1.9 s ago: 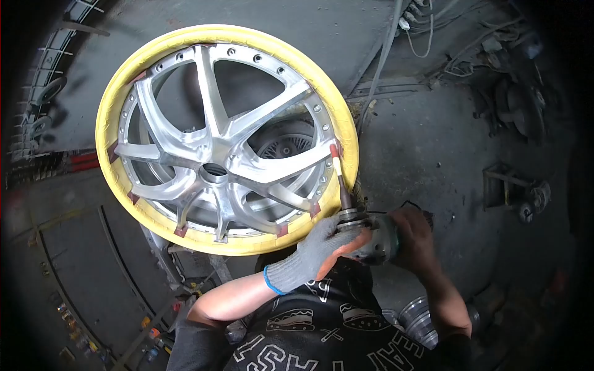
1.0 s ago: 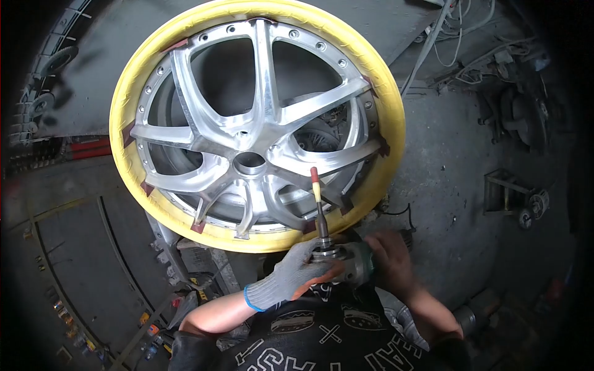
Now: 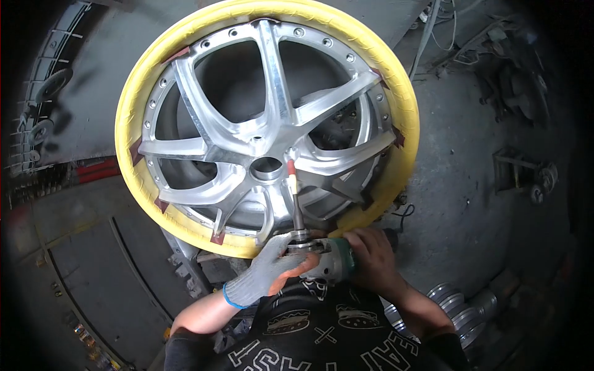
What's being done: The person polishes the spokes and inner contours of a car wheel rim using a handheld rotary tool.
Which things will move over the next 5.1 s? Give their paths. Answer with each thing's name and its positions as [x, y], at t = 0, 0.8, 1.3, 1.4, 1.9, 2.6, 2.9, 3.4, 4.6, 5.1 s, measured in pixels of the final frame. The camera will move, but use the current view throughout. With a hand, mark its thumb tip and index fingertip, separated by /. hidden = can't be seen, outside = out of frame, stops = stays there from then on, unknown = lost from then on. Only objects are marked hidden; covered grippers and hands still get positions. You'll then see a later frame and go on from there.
gray and green angle grinder with sanding tip: [331, 259] [438, 227] [437, 228] [430, 233] [386, 256] [323, 265] [306, 264] [299, 266] [292, 262] [292, 261]
left hand: [302, 242]/[325, 239] [399, 219]/[410, 223] [398, 220]/[417, 228] [385, 225]/[403, 235] [344, 265]/[358, 246] [284, 264]/[294, 243] [282, 259]/[301, 238] [276, 241]/[297, 236] [275, 253]/[296, 238] [282, 240]/[301, 228]
right hand: [346, 262]/[347, 235] [447, 231]/[454, 203] [442, 233]/[445, 203] [435, 239]/[440, 208] [403, 267]/[402, 229] [346, 279]/[345, 244] [331, 271]/[330, 244] [322, 273]/[321, 247] [321, 270]/[314, 242] [323, 272]/[316, 242]

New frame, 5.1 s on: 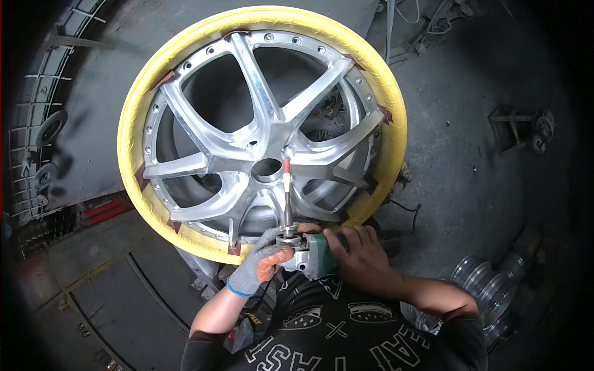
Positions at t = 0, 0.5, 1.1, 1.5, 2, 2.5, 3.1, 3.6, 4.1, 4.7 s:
gray and green angle grinder with sanding tip: [308, 255] [310, 254] [317, 252] [343, 256] [440, 205] [446, 179] [434, 198] [439, 185] [438, 190] [438, 192]
left hand: [294, 235]/[311, 221] [291, 242]/[303, 223] [292, 250]/[308, 228] [318, 240]/[335, 228] [397, 214]/[398, 201] [409, 188]/[415, 184] [391, 185]/[406, 195] [404, 182]/[403, 178] [425, 178]/[420, 175] [430, 187]/[421, 184]
right hand: [342, 261]/[328, 232] [341, 256]/[328, 230] [346, 254]/[331, 227] [361, 260]/[355, 230] [438, 214]/[443, 174] [453, 184]/[451, 147] [437, 217]/[435, 172] [443, 201]/[444, 154] [437, 214]/[440, 167] [439, 222]/[440, 168]

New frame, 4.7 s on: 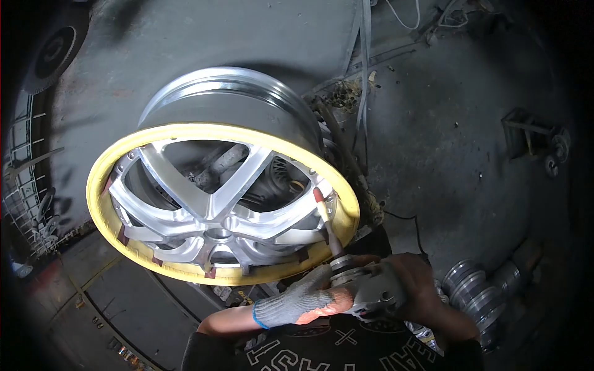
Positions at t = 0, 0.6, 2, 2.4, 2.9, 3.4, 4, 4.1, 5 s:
gray and green angle grinder with sanding tip: [374, 286] [380, 282] [354, 289] [354, 286] [385, 264] [342, 289] [373, 273] [370, 276] [373, 264]
left hand: [342, 304]/[367, 264] [352, 276]/[366, 255] [322, 288]/[337, 267] [315, 285]/[337, 259] [347, 265]/[359, 248] [307, 292]/[325, 266] [345, 276]/[353, 250] [333, 268]/[345, 249] [335, 251]/[349, 238]
right hand: [374, 305]/[387, 260] [376, 296]/[391, 256] [362, 303]/[360, 267] [367, 296]/[362, 259] [384, 282]/[389, 239] [357, 293]/[349, 261] [378, 282]/[385, 246] [373, 288]/[379, 253] [375, 287]/[382, 250]

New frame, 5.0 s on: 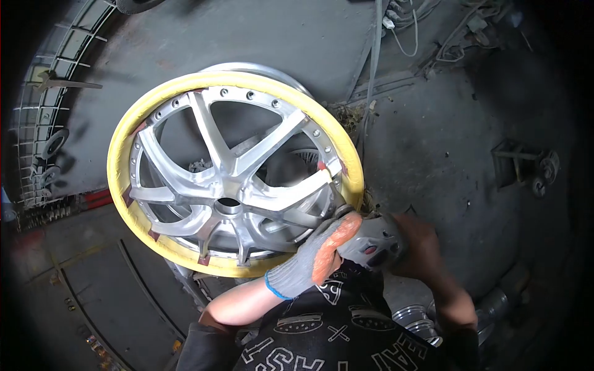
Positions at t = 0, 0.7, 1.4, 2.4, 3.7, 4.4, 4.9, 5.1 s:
gray and green angle grinder with sanding tip: [374, 242] [340, 265] [319, 272] [348, 259] [371, 250] [317, 276] [332, 270] [364, 253]
left hand: [339, 232]/[350, 224] [302, 252]/[318, 241] [270, 260]/[292, 264] [305, 257]/[320, 254] [335, 251]/[345, 248] [282, 270]/[287, 273] [288, 252]/[296, 266] [324, 262]/[337, 252]
right hand: [377, 262]/[385, 219] [350, 277]/[352, 241] [332, 286]/[337, 250] [372, 263]/[365, 233] [398, 245]/[392, 219] [346, 278]/[338, 252] [358, 277]/[352, 247] [387, 257]/[382, 225]

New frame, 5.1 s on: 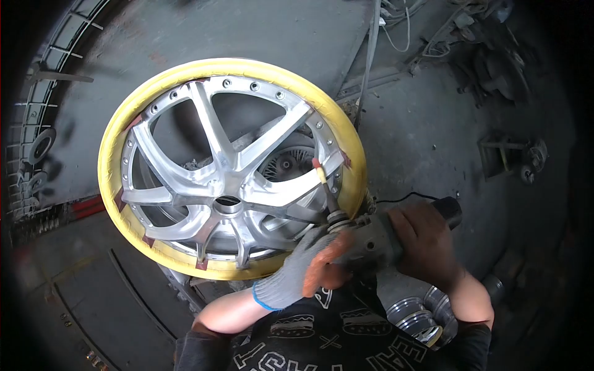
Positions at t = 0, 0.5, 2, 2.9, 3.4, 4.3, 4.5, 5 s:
gray and green angle grinder with sanding tip: [373, 242] [371, 243] [378, 241] [374, 252] [381, 239] [377, 240] [371, 246] [336, 266]
left hand: [333, 255]/[344, 244] [333, 243]/[344, 240] [370, 255]/[372, 226] [352, 216]/[370, 238] [371, 218]/[377, 239] [356, 225]/[358, 241] [352, 232]/[354, 248] [286, 257]/[294, 273]
right hand: [396, 244]/[391, 212] [395, 242]/[388, 213] [361, 279]/[381, 228] [354, 277]/[380, 232] [366, 265]/[381, 221] [361, 269]/[380, 218] [355, 269]/[371, 226] [332, 286]/[345, 244]

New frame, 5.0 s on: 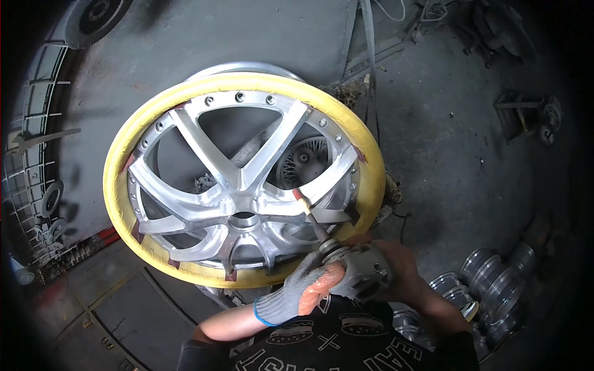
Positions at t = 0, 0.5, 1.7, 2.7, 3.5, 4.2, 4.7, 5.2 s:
gray and green angle grinder with sanding tip: [362, 269] [408, 233] [334, 284] [393, 240] [329, 278] [395, 239] [351, 269] [367, 264]
left hand: [311, 263]/[319, 280] [365, 238]/[368, 223] [305, 277]/[322, 261] [350, 248]/[358, 227] [298, 284]/[302, 263] [352, 238]/[358, 219] [314, 278]/[322, 249] [327, 275]/[331, 242]
right hand: [359, 290]/[369, 247] [396, 257]/[406, 210] [331, 301]/[346, 265] [386, 261]/[403, 217] [334, 296]/[344, 257] [392, 259]/[405, 214] [353, 285]/[361, 247] [362, 281]/[379, 237]

